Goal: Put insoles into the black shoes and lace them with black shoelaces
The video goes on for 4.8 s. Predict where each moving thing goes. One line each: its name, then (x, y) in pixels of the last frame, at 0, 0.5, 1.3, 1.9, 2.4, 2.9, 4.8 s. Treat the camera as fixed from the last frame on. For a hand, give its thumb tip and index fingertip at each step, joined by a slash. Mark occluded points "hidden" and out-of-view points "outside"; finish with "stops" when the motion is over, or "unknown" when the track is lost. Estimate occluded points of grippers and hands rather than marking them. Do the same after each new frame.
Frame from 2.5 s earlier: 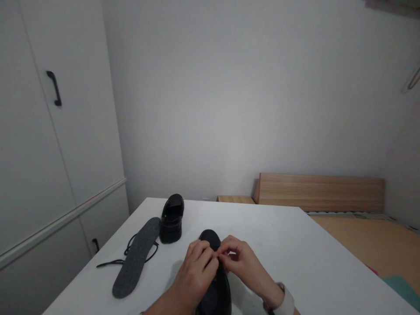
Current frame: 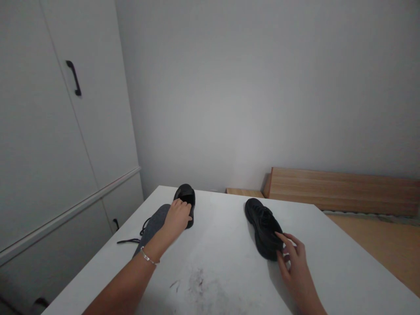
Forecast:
black shoe: (185, 201) (226, 267) (223, 264) (226, 269) (223, 266) (212, 255) (220, 258)
gray insole: (152, 226) (152, 226) (187, 224) (262, 242) hidden hidden hidden
left hand: (195, 217)/(194, 213) (220, 269)/(218, 254) (178, 236)/(181, 224) (222, 268)/(227, 237) (209, 238)/(219, 234) (209, 237)/(216, 234) (209, 252)/(218, 256)
right hand: (280, 250)/(277, 235) (279, 250)/(277, 236) (260, 258)/(261, 236) (265, 263)/(263, 250) unknown

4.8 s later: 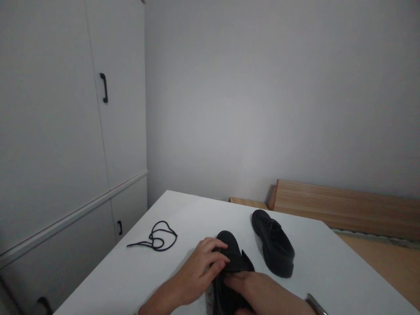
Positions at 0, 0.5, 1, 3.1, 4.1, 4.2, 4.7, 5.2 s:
black shoelace: (157, 238) (159, 238) (163, 238) (228, 247) (234, 246) stops
left hand: (224, 259)/(232, 264) (143, 242)/(149, 236) (154, 240)/(156, 242) (144, 193)/(142, 191) (218, 252)/(221, 255) stops

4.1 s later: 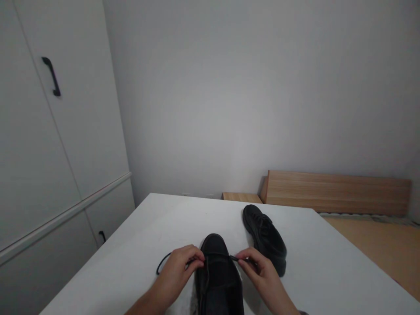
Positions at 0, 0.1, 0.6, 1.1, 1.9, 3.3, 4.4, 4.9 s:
black shoe: (219, 276) (219, 276) (219, 276) (219, 276) (216, 279) (219, 282) (220, 286) (218, 281)
black shoelace: (219, 255) (219, 255) (218, 256) (219, 254) hidden (231, 255) (227, 249) (242, 223)
left hand: (202, 262)/(205, 266) (203, 260)/(205, 266) (203, 262)/(206, 266) (203, 261)/(208, 265) (206, 261)/(211, 264) (216, 248)/(219, 248) (236, 283)/(232, 263) (226, 238)/(221, 238)
right hand: (238, 258)/(236, 261) (239, 259)/(237, 265) (241, 262)/(237, 266) (239, 262)/(232, 265) (233, 253)/(225, 260) (234, 244)/(234, 240) (260, 161)/(263, 164) (274, 158)/(278, 157)

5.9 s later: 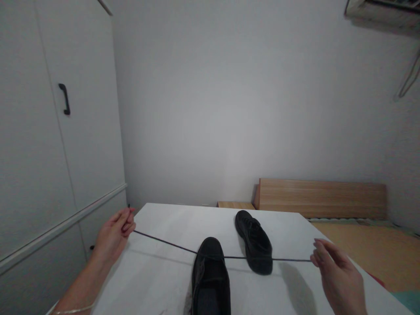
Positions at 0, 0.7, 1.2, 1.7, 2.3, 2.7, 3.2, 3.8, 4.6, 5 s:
black shoelace: (213, 256) (212, 257) (212, 257) (210, 256) (206, 253) (215, 243) (209, 248) (208, 259) (215, 263) (215, 262)
left hand: (136, 209)/(137, 210) (195, 263)/(199, 268) (201, 263)/(204, 263) (202, 267)/(208, 267) (199, 203)/(198, 205) (218, 223)/(220, 221) (190, 208)/(192, 208) (180, 250)/(181, 253) (204, 267)/(210, 265) (199, 273)/(207, 273)
right hand: (312, 239)/(312, 239) (231, 263)/(226, 269) (227, 260)/(222, 258) (230, 262)/(218, 265) (234, 220)/(230, 220) (222, 225)/(220, 225) (250, 221)/(249, 220) (244, 262)/(242, 265) (227, 268)/(219, 265) (228, 266)/(218, 269)

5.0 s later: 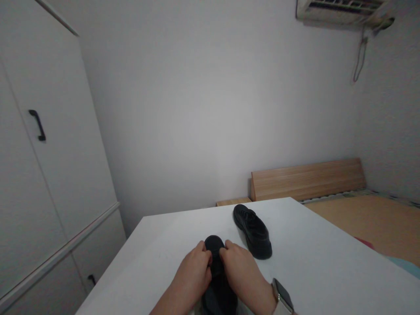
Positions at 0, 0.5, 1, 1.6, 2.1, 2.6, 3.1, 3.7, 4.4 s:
black shoelace: (215, 255) (212, 252) (216, 242) (212, 242) (217, 255) (215, 258) (217, 258) (217, 259) hidden
left hand: (203, 270)/(212, 268) (195, 220)/(195, 222) (213, 223)/(213, 221) (213, 229)/(207, 223) (186, 231)/(184, 229) (199, 260)/(198, 266) (203, 268)/(205, 272) (206, 270)/(208, 272) (206, 255)/(212, 261)
right hand: (230, 257)/(221, 262) (225, 224)/(223, 228) (213, 222)/(211, 224) (210, 229)/(208, 223) (245, 222)/(243, 219) (234, 256)/(228, 259) (238, 261)/(229, 265) (236, 265)/(226, 267) (225, 256)/(215, 258)

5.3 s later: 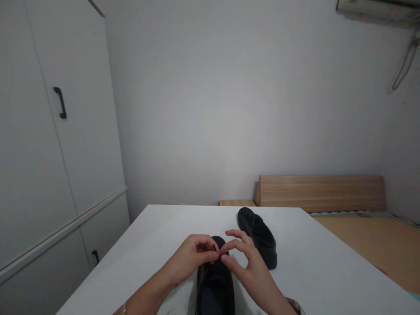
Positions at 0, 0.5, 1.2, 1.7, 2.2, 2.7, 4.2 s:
left hand: (223, 258)/(222, 258) (224, 252)/(219, 254) (216, 269)/(222, 279) (208, 262)/(206, 266) (221, 263)/(220, 265) (220, 262)/(216, 261) (210, 261)/(218, 266)
right hand: (223, 251)/(221, 253) (231, 259)/(226, 261) (220, 255)/(218, 262) (236, 254)/(234, 260) (224, 255)/(218, 253) (232, 257)/(229, 261) (226, 262)/(223, 265)

